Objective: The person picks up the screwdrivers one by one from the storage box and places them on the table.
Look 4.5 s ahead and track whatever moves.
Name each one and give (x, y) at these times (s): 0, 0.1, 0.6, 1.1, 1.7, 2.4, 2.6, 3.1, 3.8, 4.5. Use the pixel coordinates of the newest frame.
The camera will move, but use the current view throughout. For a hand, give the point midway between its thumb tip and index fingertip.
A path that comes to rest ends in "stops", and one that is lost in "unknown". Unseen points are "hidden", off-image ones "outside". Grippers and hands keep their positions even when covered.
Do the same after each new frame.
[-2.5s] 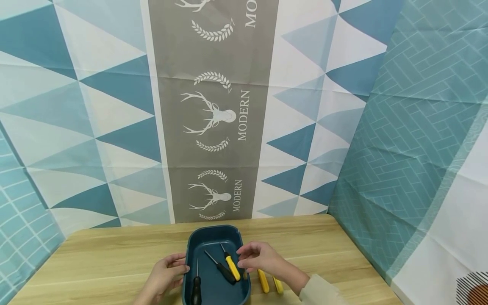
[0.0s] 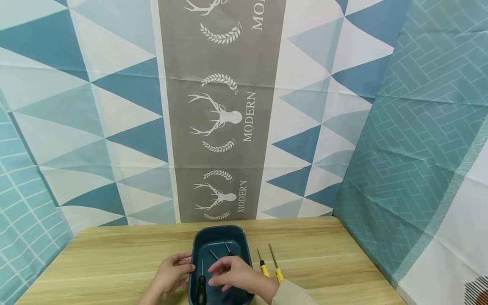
right hand: (205, 279) (204, 278) (202, 280) (201, 283) (198, 286) (195, 287) (195, 288) (194, 291) (192, 296) (190, 293)

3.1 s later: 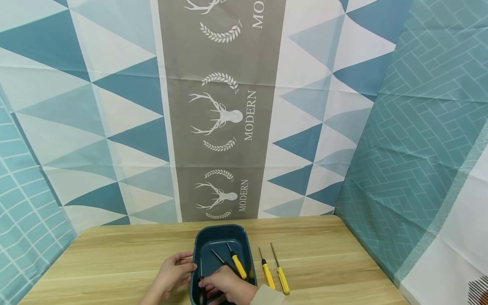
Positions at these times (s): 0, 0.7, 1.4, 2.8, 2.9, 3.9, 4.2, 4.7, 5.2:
screwdriver with thick black handle: (202, 284) (202, 283) (202, 280) (210, 275) (211, 274) (220, 266) (222, 265) (224, 264) (228, 262)
right hand: (196, 290) (194, 295) (192, 292) (202, 282) (203, 281) (211, 271) (213, 270) (216, 270) (220, 267)

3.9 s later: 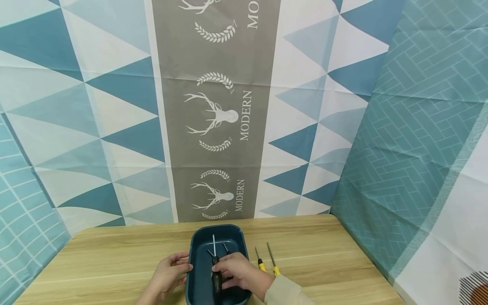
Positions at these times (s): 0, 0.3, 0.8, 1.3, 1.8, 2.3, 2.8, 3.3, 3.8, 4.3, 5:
screwdriver with thick black handle: (216, 266) (218, 266) (220, 264) (224, 262) (230, 257) (236, 255) (243, 254) (249, 253) (255, 254) (260, 255) (264, 255)
right hand: (208, 271) (209, 270) (212, 270) (216, 267) (222, 263) (229, 259) (235, 258) (242, 259) (248, 259) (252, 260) (257, 262)

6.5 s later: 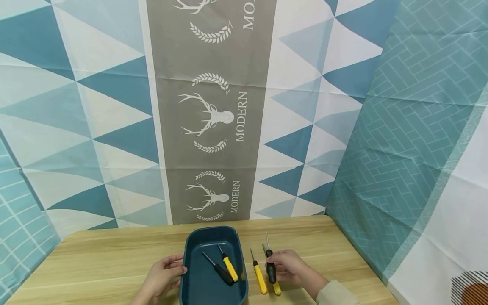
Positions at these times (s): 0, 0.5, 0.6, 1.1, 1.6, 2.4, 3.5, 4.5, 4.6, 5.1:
screwdriver with thick black handle: (269, 258) (274, 258) (274, 258) (277, 258) (279, 260) (282, 263) (283, 264) (280, 265) stops
right hand: (263, 263) (267, 264) (268, 264) (272, 265) (274, 266) (278, 269) (279, 271) (276, 271) stops

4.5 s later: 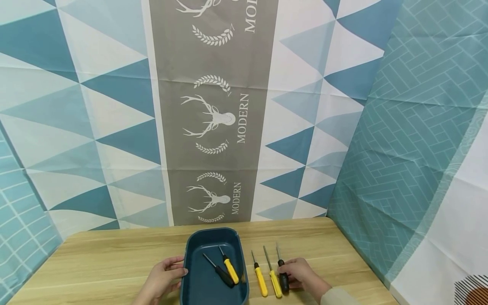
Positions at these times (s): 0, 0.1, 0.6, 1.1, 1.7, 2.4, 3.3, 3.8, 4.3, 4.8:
left hand: (179, 267) (179, 267) (180, 267) (180, 267) (180, 267) (180, 267) (180, 267) (180, 267) (177, 268) (168, 268)
right hand: (278, 273) (277, 273) (276, 274) (276, 275) (276, 275) (276, 275) (277, 270) (275, 260) (270, 254) (255, 253)

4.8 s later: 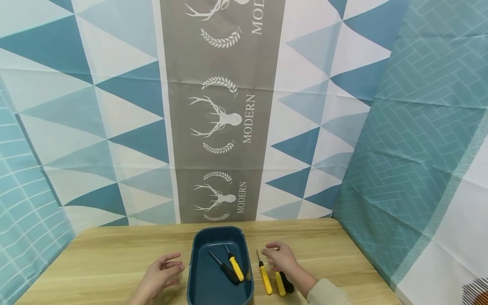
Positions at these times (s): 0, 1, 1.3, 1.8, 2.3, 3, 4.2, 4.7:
left hand: (175, 263) (165, 264) (163, 264) (159, 263) (161, 258) (172, 256) (201, 253) (214, 252)
right hand: (260, 251) (243, 254) stops

